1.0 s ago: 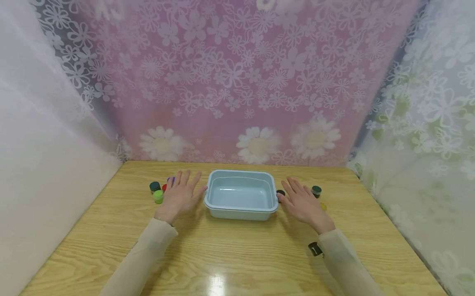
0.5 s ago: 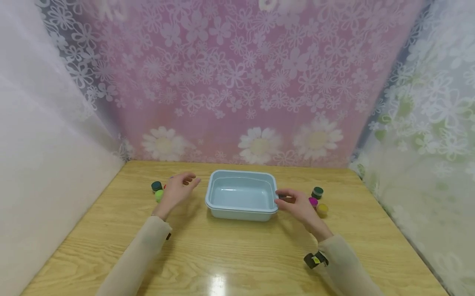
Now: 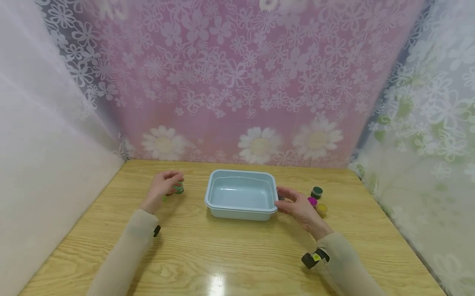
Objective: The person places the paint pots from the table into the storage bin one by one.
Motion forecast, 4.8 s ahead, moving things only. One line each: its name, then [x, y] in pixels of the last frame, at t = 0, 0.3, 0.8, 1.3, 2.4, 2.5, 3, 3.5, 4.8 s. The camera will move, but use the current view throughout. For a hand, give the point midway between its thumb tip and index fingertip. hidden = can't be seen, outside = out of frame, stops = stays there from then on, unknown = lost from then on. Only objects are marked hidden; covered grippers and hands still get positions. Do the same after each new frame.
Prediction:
lime green paint pot: [160, 196] [160, 196] [160, 196] [160, 195] [162, 190] [164, 188] [178, 178] [197, 175] [247, 178]
left hand: [188, 173] [179, 174] [166, 184] [167, 189] [169, 187] [170, 185] [183, 173] [202, 171] [255, 178]

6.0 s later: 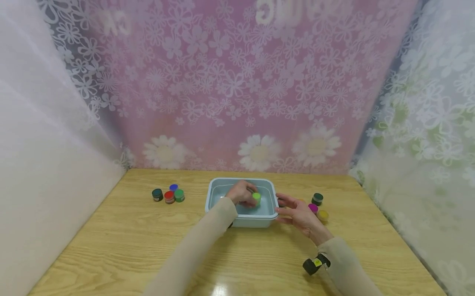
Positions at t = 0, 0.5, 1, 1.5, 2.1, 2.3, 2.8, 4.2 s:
left hand: [263, 197] [261, 200] [261, 199] [262, 196] [261, 190] [260, 189] [250, 184] [197, 184]

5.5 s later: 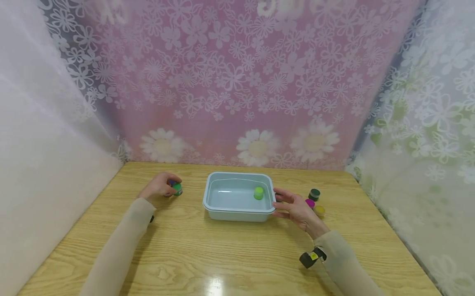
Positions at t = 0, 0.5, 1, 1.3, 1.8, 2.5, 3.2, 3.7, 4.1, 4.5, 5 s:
emerald green paint pot: [177, 189] [178, 190] [182, 180] [186, 178] [197, 176] [213, 174] [238, 184] [248, 194] [251, 194] [255, 197] [255, 200]
left hand: [185, 186] [186, 186] [191, 178] [195, 175] [207, 174] [222, 173] [246, 185] [257, 194] [259, 194] [261, 198] [261, 200]

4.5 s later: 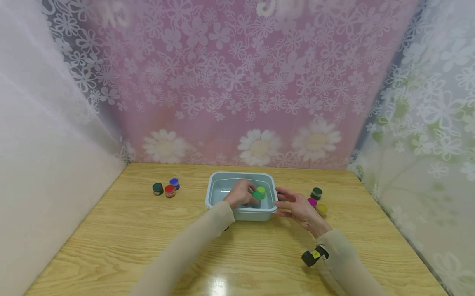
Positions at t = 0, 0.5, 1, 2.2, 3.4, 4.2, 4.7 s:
left hand: [263, 197] [263, 199] [263, 198] [256, 189] [214, 177] [183, 176] [175, 182]

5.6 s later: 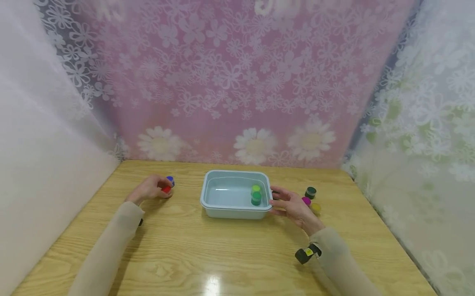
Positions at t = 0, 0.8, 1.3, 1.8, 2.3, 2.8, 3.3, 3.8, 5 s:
red paint pot: [167, 190] [178, 178] [196, 174] [217, 176] [230, 181] [240, 186] [242, 190] [240, 192] [247, 190]
left hand: [177, 190] [189, 177] [207, 173] [227, 175] [240, 181] [248, 186] [250, 191] [247, 192] [247, 187]

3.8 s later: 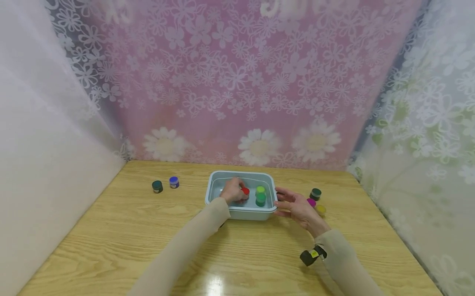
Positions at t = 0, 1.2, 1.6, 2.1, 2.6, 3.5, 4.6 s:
left hand: [252, 193] [251, 188] [253, 184] [243, 175] [225, 172] [188, 175] [165, 178]

